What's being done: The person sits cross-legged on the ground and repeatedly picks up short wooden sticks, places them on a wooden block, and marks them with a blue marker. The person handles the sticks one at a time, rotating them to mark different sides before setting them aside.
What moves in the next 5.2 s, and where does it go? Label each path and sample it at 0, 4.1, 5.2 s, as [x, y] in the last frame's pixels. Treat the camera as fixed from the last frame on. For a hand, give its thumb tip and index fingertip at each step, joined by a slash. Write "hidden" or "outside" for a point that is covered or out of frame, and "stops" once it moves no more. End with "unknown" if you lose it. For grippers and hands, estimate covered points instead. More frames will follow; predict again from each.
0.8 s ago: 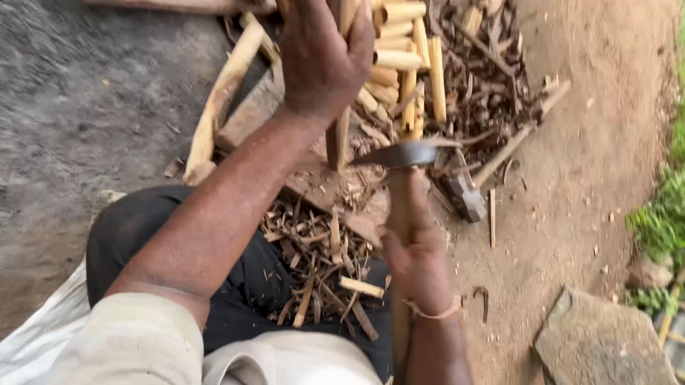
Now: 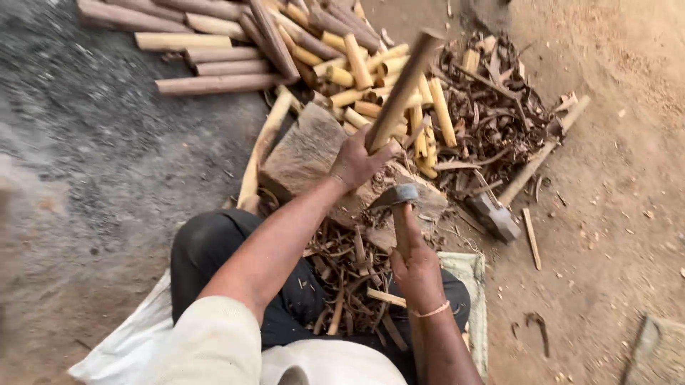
adze with wooden handle: [407, 251] [520, 375] [520, 375]
long brown wooden stick: [396, 102] [233, 139] [233, 139]
blue marker: hidden [474, 359] [445, 315]
blue marker cap: hidden [474, 354] [442, 311]
left hand: [396, 139]/[384, 128] [103, 136]/[72, 100] [334, 114]/[324, 124]
right hand: [394, 252]/[411, 202] [480, 351]/[490, 352] [439, 309]/[450, 295]

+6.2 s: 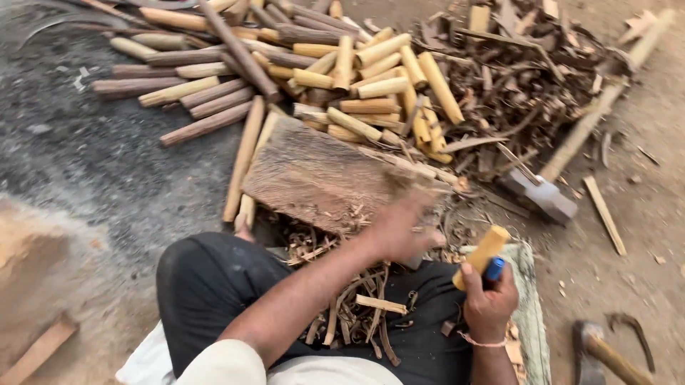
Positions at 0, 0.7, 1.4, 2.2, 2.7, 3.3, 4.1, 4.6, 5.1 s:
long brown wooden stick: [244, 158] [254, 142] [313, 181] [328, 173] [329, 171] [321, 105] stops
short yellow wooden stick: [481, 257] [445, 238] [465, 263] [462, 302] [462, 310] [325, 261] [313, 279] [161, 242] [235, 327]
blue marker: [493, 272] [453, 252] [477, 288] [478, 327] [480, 335] [385, 306] [362, 320] outside [298, 372]
blue marker cap: [496, 267] [454, 249] [483, 282] [483, 321] [485, 329] [384, 298] [333, 283] [184, 225] [266, 335]
left hand: [429, 229]/[423, 184] [244, 166]/[239, 159] [282, 192]/[289, 176] [301, 191]/[304, 172] [340, 210]/[336, 179] [345, 275]/[355, 257] [333, 288]/[340, 276] [180, 217]/[190, 221] [255, 330]/[259, 311]
right hand: [465, 266]/[475, 266] [431, 249]/[453, 241] [447, 270]/[463, 265] [445, 312]/[460, 302] [443, 318]/[456, 304] [369, 312]/[365, 297] [372, 358]/[368, 328] outside [360, 371]/[342, 359]

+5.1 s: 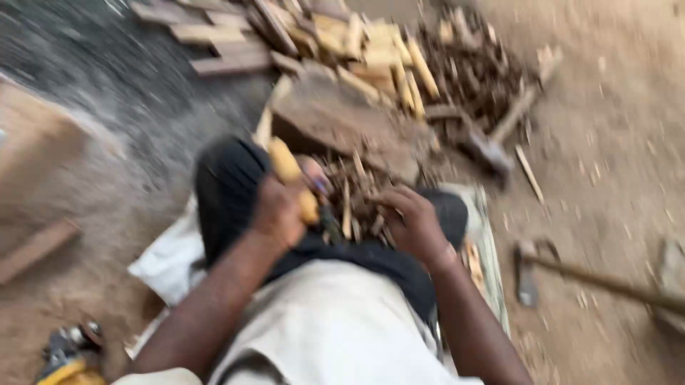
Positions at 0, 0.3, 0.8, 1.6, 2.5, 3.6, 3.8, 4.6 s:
long brown wooden stick: [310, 66] [310, 66] [310, 66] [310, 66] [310, 66] [310, 66] [298, 58] outside
short yellow wooden stick: [293, 180] [241, 185] [234, 187] [284, 180] [314, 176] [286, 75] [289, 66] [284, 56]
blue marker: [332, 234] [317, 231] [364, 168] [333, 205] hidden [324, 32] [279, 43] outside
blue marker cap: [320, 185] [268, 181] [260, 182] [308, 176] hidden [329, 43] [279, 49] outside
left hand: [315, 177]/[311, 170] [261, 166]/[262, 167] [256, 171]/[259, 167] [321, 183]/[314, 165] [315, 155]/[326, 157] [281, 58]/[286, 56] [285, 50]/[291, 49] [281, 38]/[286, 38]
right hand: [390, 215]/[378, 204] [353, 230]/[342, 211] [356, 194]/[359, 182] [351, 232]/[346, 234] [519, 112]/[534, 95] [310, 38]/[310, 25] [283, 50]/[279, 38] outside

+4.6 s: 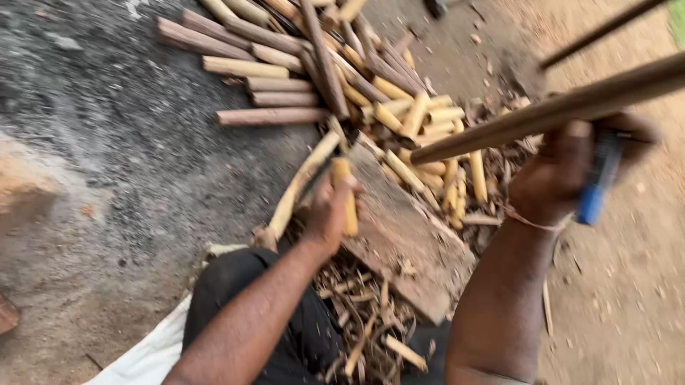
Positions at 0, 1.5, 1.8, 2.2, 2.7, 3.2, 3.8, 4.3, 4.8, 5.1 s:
long brown wooden stick: [557, 107] [406, 295] [425, 302] [423, 301] [420, 294] [420, 291] [416, 292] [417, 289] [386, 260] [385, 257]
short yellow wooden stick: [345, 197] [387, 269] [406, 286] [405, 284] [402, 278] [401, 278] [397, 279] [394, 274] [427, 254] [436, 274]
blue marker: [599, 176] [425, 368] [439, 373] [435, 369] [456, 379] [443, 372] [444, 370] [443, 350] [426, 296] [489, 349]
blue marker cap: [590, 205] outside outside outside outside outside outside [440, 380] [422, 318] [481, 369]
left hand: [350, 181]/[353, 172] [396, 262]/[380, 238] [426, 280]/[408, 258] [425, 277]/[404, 254] [422, 270]/[400, 250] [420, 270]/[398, 251] [416, 270]/[396, 251] [412, 265]/[393, 246] [437, 273]/[431, 235] [440, 289]/[447, 271]
right hand: [569, 128]/[608, 122] [410, 353]/[424, 339] [421, 353]/[443, 346] [417, 346]/[435, 339] [432, 339]/[444, 336] [423, 332]/[434, 330] [426, 333]/[434, 331] [421, 335]/[440, 308] [416, 287]/[425, 266] [482, 324]/[499, 314]

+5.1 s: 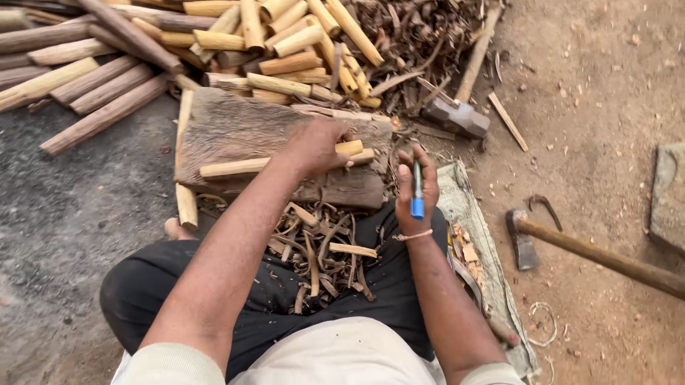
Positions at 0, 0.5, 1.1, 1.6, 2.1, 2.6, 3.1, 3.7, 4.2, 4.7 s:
long brown wooden stick: [287, 165] [288, 166] [306, 169] [297, 163] [343, 185] [289, 207] [239, 224] [222, 208] [222, 203] [90, 183]
short yellow wooden stick: [337, 151] [346, 151] [337, 151] [340, 147] [316, 190] [265, 232] [202, 270] [176, 239] [184, 229] [6, 228]
blue marker: [417, 186] [416, 192] [418, 189] [421, 191] [400, 203] [365, 230] [340, 250] [311, 233] [305, 232] [445, 176]
blue marker cap: [417, 207] [424, 214] [429, 211] [431, 212] [422, 230] [397, 260] [374, 277] [349, 243] [327, 259] [471, 204]
left hand: [348, 162]/[347, 141] [354, 162]/[353, 145] [353, 163]/[348, 143] [348, 165]/[341, 144] [327, 191]/[333, 166] [291, 227]/[280, 210] [246, 249]/[214, 235] [232, 223]/[193, 206] [232, 220]/[196, 197] [68, 221]/[24, 173]
right hand: [401, 169]/[414, 149] [403, 176]/[407, 160] [408, 176]/[408, 160] [411, 176]/[410, 161] [381, 197]/[369, 168] [329, 237]/[318, 192] [296, 241]/[296, 224] [268, 236]/[263, 221] [271, 227]/[272, 210] [425, 153]/[413, 144]

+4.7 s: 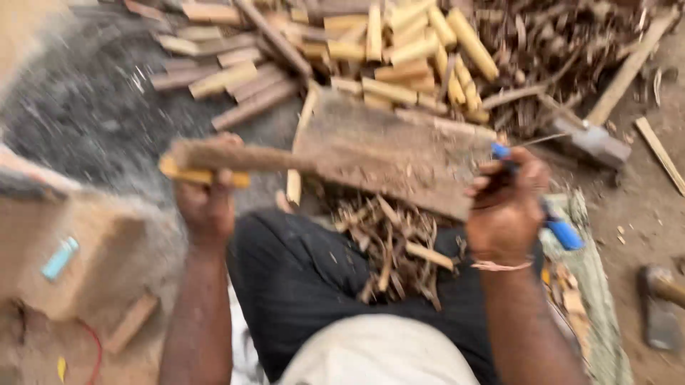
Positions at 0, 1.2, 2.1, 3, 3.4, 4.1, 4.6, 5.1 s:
long brown wooden stick: [244, 157] [390, 167] [382, 174] [382, 172] [380, 171] [383, 175] [371, 174] [360, 173]
short yellow wooden stick: [203, 174] [426, 161] [452, 171] [455, 165] [453, 163] [336, 170] [337, 170] [327, 173]
blue marker: [535, 198] [493, 201] [526, 225] [423, 204] [424, 201] [462, 198] [438, 175] [453, 179]
blue marker cap: [565, 234] [493, 217] [525, 249] [435, 225] [438, 222] [492, 221] [464, 179] [480, 187]
left hand: [229, 177]/[217, 146] [423, 174]/[428, 158] [432, 176]/[437, 168] [441, 177]/[441, 165] [447, 174]/[445, 162] [340, 181]/[335, 163] [338, 183]/[332, 170] [322, 179]/[327, 163]
right hand: [513, 171]/[502, 161] [463, 179]/[486, 170] [508, 200]/[524, 184] [409, 190]/[418, 183] [409, 189]/[417, 184] [439, 184]/[448, 180] [414, 170]/[419, 168] [428, 173]/[428, 174]

